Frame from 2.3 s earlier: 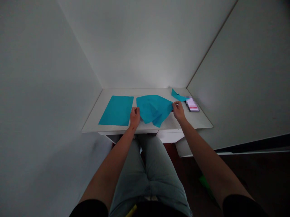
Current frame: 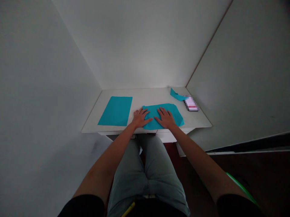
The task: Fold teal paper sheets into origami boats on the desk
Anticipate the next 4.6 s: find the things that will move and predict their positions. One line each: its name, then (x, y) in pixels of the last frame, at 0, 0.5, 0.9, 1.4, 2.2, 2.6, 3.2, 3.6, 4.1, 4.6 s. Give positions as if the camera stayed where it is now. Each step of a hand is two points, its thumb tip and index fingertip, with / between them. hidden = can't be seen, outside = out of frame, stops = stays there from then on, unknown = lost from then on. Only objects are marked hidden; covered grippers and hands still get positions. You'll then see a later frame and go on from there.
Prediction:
teal paper sheet: (161, 116) (164, 115) (162, 116) (161, 117) (160, 117) (160, 117) (159, 119) (145, 111) (120, 110) (108, 109)
left hand: (151, 118)/(150, 112) (159, 118)/(157, 112) (154, 115)/(147, 107) (152, 116)/(145, 107) (153, 116)/(145, 107) (154, 117)/(145, 107) (153, 114)/(148, 106) (134, 104)/(131, 104) (109, 113)/(103, 111) (120, 115)/(115, 109)
right hand: (155, 117)/(158, 109) (158, 116)/(158, 110) (156, 116)/(158, 109) (171, 112)/(174, 105) (163, 113)/(164, 105) (171, 116)/(172, 107) (171, 118)/(175, 106) (174, 115)/(177, 105) (175, 114)/(175, 108) (174, 114)/(174, 109)

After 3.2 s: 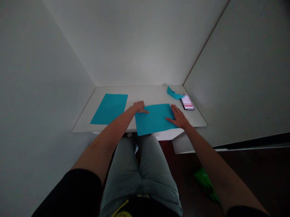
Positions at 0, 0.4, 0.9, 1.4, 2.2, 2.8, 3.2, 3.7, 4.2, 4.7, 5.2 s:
teal paper sheet: (155, 118) (140, 109) (114, 109) (101, 108) stops
teal paper sheet: (174, 95) (174, 95) (174, 95) (174, 95) (162, 98) (143, 118) (142, 115) (143, 115) (148, 118) stops
left hand: (148, 113)/(143, 105) (128, 102)/(126, 102) (103, 111)/(96, 110) (114, 114)/(109, 108) (112, 112)/(109, 108) (139, 115)/(137, 111) (135, 116)/(137, 112) (139, 116)/(141, 110) (145, 118)/(146, 110) (146, 119)/(145, 109) (143, 117)/(145, 108)
right hand: (166, 117)/(171, 105) (170, 114)/(172, 104) (170, 113)/(171, 106) (170, 113)/(170, 108) (167, 103)/(166, 102) (145, 116)/(143, 114) (147, 114)/(145, 109) (147, 114)/(145, 110) (148, 111)/(149, 110) stops

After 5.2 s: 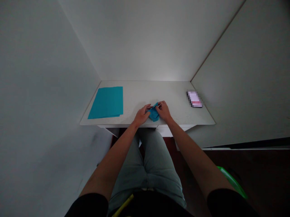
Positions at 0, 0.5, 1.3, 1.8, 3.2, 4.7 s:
teal paper sheet: (154, 113) (154, 111) (156, 106) (156, 106) (152, 109) (149, 99)
left hand: (149, 112)/(152, 104) (148, 109)/(150, 107) (148, 107)/(152, 106) (150, 114)/(149, 108) (144, 106)/(143, 104) (130, 100)/(130, 102)
right hand: (154, 106)/(156, 106) (161, 102)/(161, 106) (162, 101)/(162, 105) (165, 100)/(164, 104) (156, 106)/(155, 108) (159, 102)/(159, 105)

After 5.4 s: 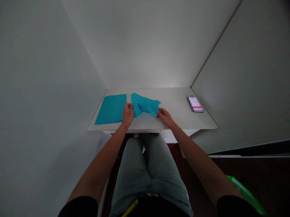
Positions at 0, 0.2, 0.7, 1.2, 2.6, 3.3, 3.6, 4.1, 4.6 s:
teal paper sheet: (145, 105) (149, 104) (153, 112) (156, 115) stops
left hand: (131, 104)/(132, 105) (131, 104)/(132, 105) (133, 108)/(133, 109) (154, 119)/(153, 112) (160, 111)/(155, 104) (144, 107)/(139, 102) (139, 105)/(138, 104) (139, 106)/(138, 104) (139, 107)/(141, 105)
right hand: (156, 113)/(156, 110) (162, 112)/(162, 109) (174, 116)/(174, 107) (159, 114)/(157, 108) (164, 113)/(165, 106) stops

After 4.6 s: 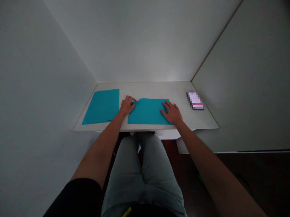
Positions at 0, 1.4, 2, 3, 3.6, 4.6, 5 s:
teal paper sheet: (150, 112) (150, 111) (150, 111) (151, 112) (150, 111) (108, 93) (77, 79)
left hand: (133, 104)/(136, 101) (131, 98)/(131, 98) (127, 97)/(128, 96) (146, 106)/(141, 98) (139, 112)/(132, 104) unknown

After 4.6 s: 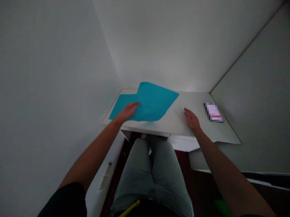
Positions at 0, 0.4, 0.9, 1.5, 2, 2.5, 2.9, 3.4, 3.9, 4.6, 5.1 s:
teal paper sheet: (134, 96) (116, 84) (123, 106) (124, 105) (125, 107) (164, 115) (165, 118) (165, 121) (165, 120) (160, 115) (169, 123)
right hand: (185, 112)/(183, 109) (184, 112)/(182, 110) (183, 113)/(181, 111) (182, 114)/(181, 111) (182, 114)/(181, 111) (180, 114)/(182, 108) (174, 119)/(176, 113) (173, 123)/(175, 113) (177, 118)/(176, 118) (181, 113)/(180, 112) (178, 115)/(179, 113)

